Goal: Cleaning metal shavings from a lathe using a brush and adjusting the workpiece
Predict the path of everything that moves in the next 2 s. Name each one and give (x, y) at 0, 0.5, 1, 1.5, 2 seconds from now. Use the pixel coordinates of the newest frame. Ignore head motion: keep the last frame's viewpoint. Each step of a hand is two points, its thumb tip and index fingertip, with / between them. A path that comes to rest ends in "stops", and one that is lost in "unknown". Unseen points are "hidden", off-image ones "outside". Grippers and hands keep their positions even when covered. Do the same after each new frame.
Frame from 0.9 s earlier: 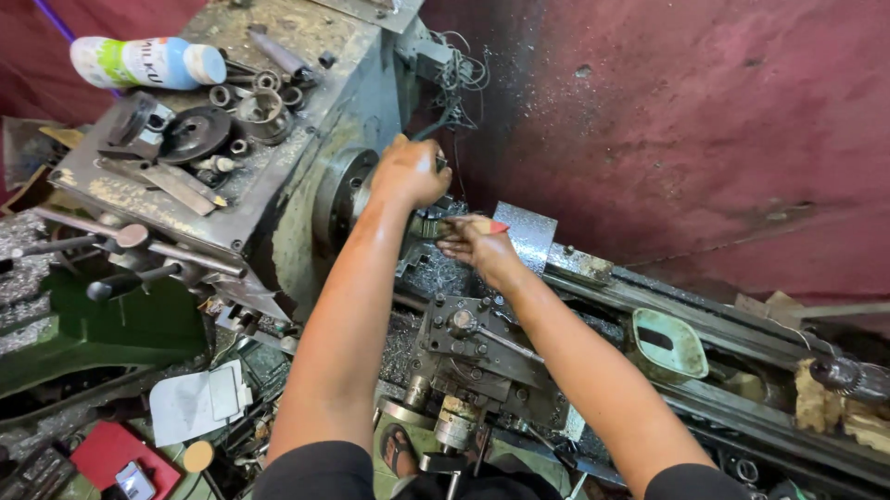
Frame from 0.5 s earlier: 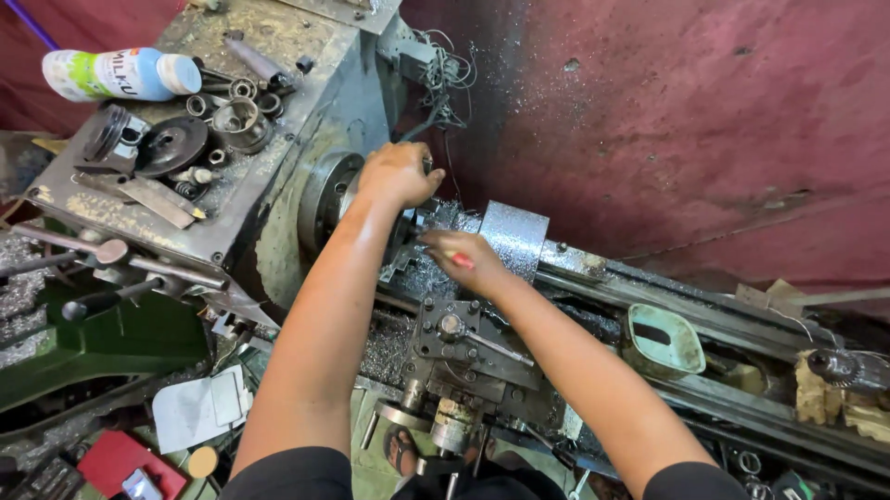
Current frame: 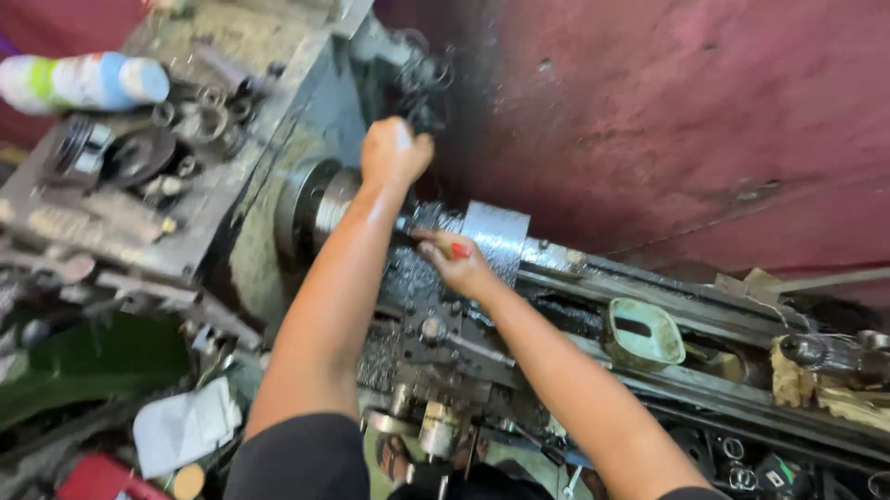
small brush with red-tipped wooden handle: (449, 247) (462, 244) (461, 247) (467, 253) (456, 257)
metal chuck key: (409, 139) (411, 156) (415, 143) (416, 159) (407, 149)
left hand: (423, 137)/(407, 144) (434, 158)/(420, 167) (430, 146)/(408, 148) (436, 161)/(421, 157) (421, 154)/(407, 157)
right hand: (417, 245)/(413, 237) (436, 238)/(426, 227) (432, 240)/(423, 230) (438, 240)/(430, 231) (424, 252)/(418, 235)

